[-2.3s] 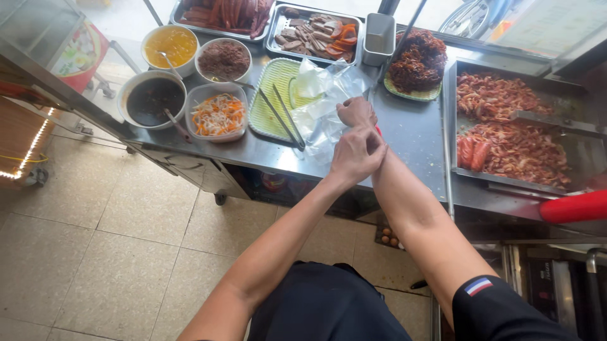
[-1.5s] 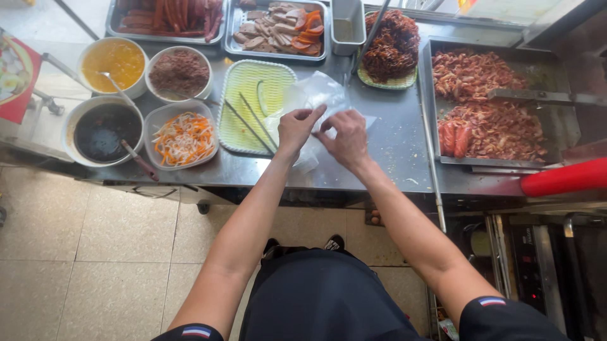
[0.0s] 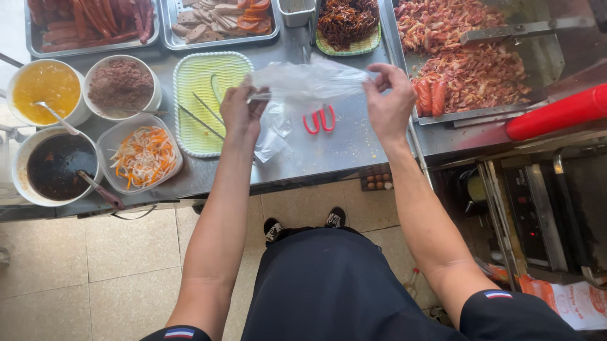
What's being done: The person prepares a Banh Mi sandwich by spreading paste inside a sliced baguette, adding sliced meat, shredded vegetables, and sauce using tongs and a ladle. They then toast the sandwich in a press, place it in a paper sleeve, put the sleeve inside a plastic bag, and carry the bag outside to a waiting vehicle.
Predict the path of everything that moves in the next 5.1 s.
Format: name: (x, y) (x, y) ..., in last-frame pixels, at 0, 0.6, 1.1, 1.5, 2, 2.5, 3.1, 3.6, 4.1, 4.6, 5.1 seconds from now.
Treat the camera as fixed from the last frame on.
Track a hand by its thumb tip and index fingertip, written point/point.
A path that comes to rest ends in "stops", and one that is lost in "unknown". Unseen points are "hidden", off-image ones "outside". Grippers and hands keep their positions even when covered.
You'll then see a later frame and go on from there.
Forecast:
clear plastic carrier bag: (308, 83) (312, 99) (349, 68) (337, 80) (339, 102) stops
metal tongs: (209, 118) (209, 118) (209, 118) (209, 118) (208, 130) (248, 111) (327, 111) (381, 145) (465, 158) (566, 225) (586, 269)
crumpled clear plastic glove: (271, 135) (271, 135) (271, 135) (271, 135) (271, 135) (271, 135) (277, 111) (288, 110) (313, 92) stops
left hand: (247, 77)/(244, 89) (319, 82)/(297, 86) (275, 68)/(288, 29) (325, 124)/(316, 96) (219, 128)/(232, 125) (199, 158)/(209, 153) (269, 110)/(272, 89) (284, 96)/(284, 97) (316, 76)/(320, 72) (528, 194)/(517, 200) (588, 251)/(590, 238)
right hand: (366, 80)/(373, 69) (322, 98)/(352, 45) (430, 50)/(436, 15) (368, 106)/(385, 80) (249, 144)/(255, 134) (259, 142)/(266, 133) (332, 148)/(334, 143) (379, 175)/(377, 168) (444, 188)/(445, 181) (541, 235)/(537, 242) (571, 285)/(573, 289)

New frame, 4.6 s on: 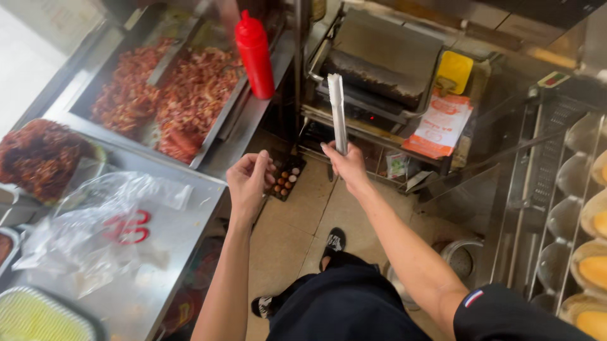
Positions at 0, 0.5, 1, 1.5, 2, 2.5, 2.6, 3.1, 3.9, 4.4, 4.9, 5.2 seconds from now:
metal tongs: (339, 116) (403, 102) (393, 63) (368, 53) (373, 59) (380, 62) (380, 62) (375, 89) (391, 73) (400, 42) (402, 69) (397, 88)
sandwich press lid with handle: (381, 62) (381, 62) (382, 50) (372, 44) (377, 45) (378, 44) (379, 44) (380, 40) (396, 22) (392, 24) (394, 28) (386, 38)
left hand: (265, 152)/(271, 157) (369, 113)/(365, 101) (345, 80)/(353, 60) (343, 70)/(342, 57) (349, 72)/(345, 62) (351, 74)/(345, 62) (352, 73)/(345, 62) (348, 70)/(346, 60) (351, 36)/(343, 28) outside (355, 36)/(353, 33) (350, 62)/(349, 54)
right hand: (324, 146)/(330, 150) (393, 136)/(400, 134) (385, 87)/(387, 91) (371, 79)/(367, 83) (377, 87)/(373, 91) (385, 89)/(377, 97) (385, 88)/(376, 96) (374, 112)/(364, 118) (392, 97)/(389, 99) (398, 63)/(402, 63) (401, 92)/(404, 93) (398, 118)/(401, 116)

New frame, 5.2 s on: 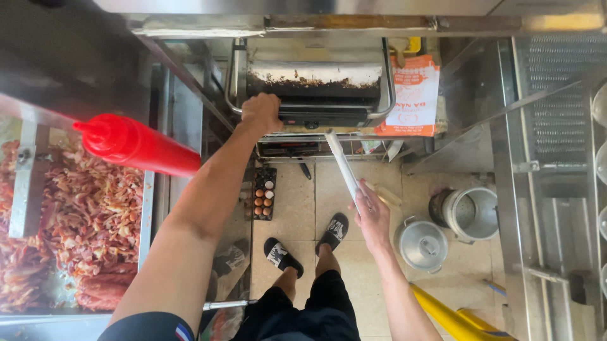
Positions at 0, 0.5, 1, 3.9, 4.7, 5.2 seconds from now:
metal tongs: (346, 170) (209, 228) (89, 273) (62, 278) stops
sandwich press lid with handle: (313, 78) (299, 67) stops
white and orange paper sleeve: (411, 97) (411, 97) (411, 97) hidden (355, 133) (173, 286)
left hand: (279, 126)/(274, 112) (218, 243)/(220, 234) outside (248, 270)/(251, 252) (348, 240)/(333, 216) outside
right hand: (357, 194)/(358, 181) (240, 261)/(240, 235) (123, 279)/(105, 262) unknown

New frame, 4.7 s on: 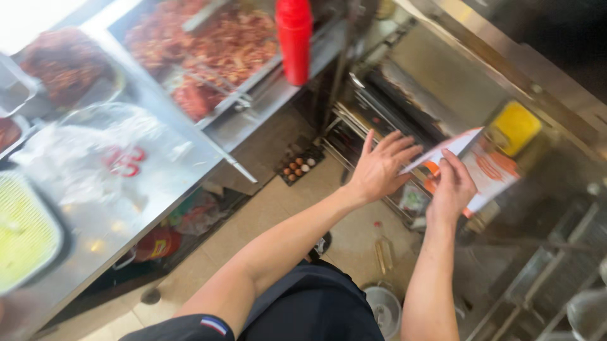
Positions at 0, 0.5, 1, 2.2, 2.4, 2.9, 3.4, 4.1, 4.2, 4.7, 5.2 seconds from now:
metal tongs: (218, 83) (218, 83) (218, 83) (253, 51) (273, 54) (397, 109) (414, 104) (400, 99) (404, 98) (403, 95) (392, 98)
sandwich press lid with handle: (427, 95) (427, 95) (427, 95) (427, 95) (427, 95) (427, 95) (423, 76) (431, 72) (429, 74) stops
white and orange paper sleeve: (444, 152) (96, 197) outside (134, 66) (197, 84) (321, 101) (385, 51) (372, 38) (370, 41) (372, 41) (376, 36)
left hand: (408, 176)/(412, 149) (199, 137)/(202, 133) (114, 181)/(135, 176) (196, 110)/(198, 111) (240, 118)/(243, 119) (329, 126)/(334, 123) (368, 84)/(366, 78) (368, 73)/(370, 68) stops
right hand: (443, 163)/(445, 153) (217, 134)/(218, 117) (105, 173)/(109, 163) (271, 80)/(266, 79) (282, 92)/(284, 85) (381, 136)/(383, 134) (409, 122)/(402, 123) (402, 114)/(395, 116) (402, 113)/(395, 114) (400, 109)/(395, 109) (393, 114)/(391, 113)

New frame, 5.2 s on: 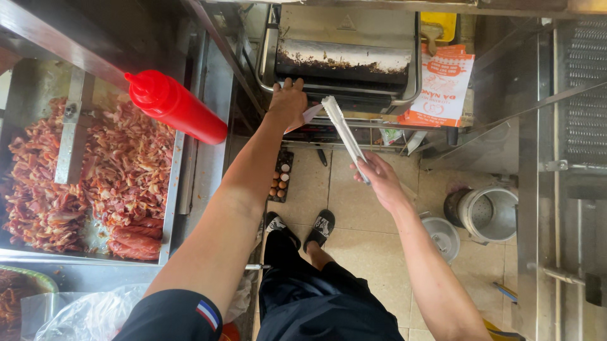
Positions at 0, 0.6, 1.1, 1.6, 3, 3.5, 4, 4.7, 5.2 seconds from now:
white and orange paper sleeve: (305, 116) (303, 123) (306, 129) (309, 130) (306, 129) (304, 130) (305, 129) (297, 121) (300, 124)
right hand: (361, 162)/(355, 156) (363, 165)/(357, 160) (363, 165)/(356, 162) (365, 163)/(359, 159) (364, 161)/(358, 160) (359, 155)/(353, 156) (355, 150)/(349, 150) stops

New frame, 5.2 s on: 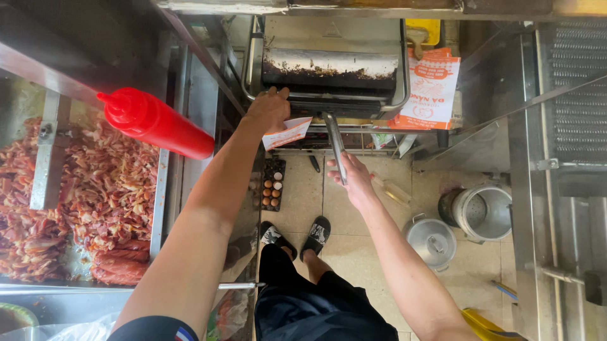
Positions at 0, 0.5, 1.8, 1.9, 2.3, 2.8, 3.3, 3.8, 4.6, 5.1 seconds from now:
clear plastic carrier bag: (78, 332) (78, 332) (78, 332) (78, 332) (78, 332) (78, 332) (78, 332) (78, 332) (78, 332) (73, 292)
metal tongs: (336, 147) (339, 127) (374, 226) (364, 223) (258, 267) outside outside (21, 318) (21, 272) (21, 272)
sandwich press lid with handle: (329, 63) (342, 49) (322, 74) (297, 90) (297, 90) (297, 90) (297, 90) (297, 90) (297, 90) hidden
toasted baguette sandwich: hidden (333, 78) (348, 192) (331, 190) (156, 279) outside outside outside outside outside
white and orange paper sleeve: (287, 134) (290, 91) (278, 154) (275, 155) (161, 251) outside outside outside outside outside
left hand: (280, 126)/(279, 119) (279, 88)/(274, 70) (272, 143)/(265, 134) (274, 146)/(267, 135) (132, 252)/(130, 241) outside outside outside outside outside
right hand: (344, 154)/(337, 154) (348, 147)/(343, 147) (396, 255)/(389, 241) (390, 254)/(383, 238) (307, 285)/(285, 267) outside outside (65, 309)/(52, 290) outside outside

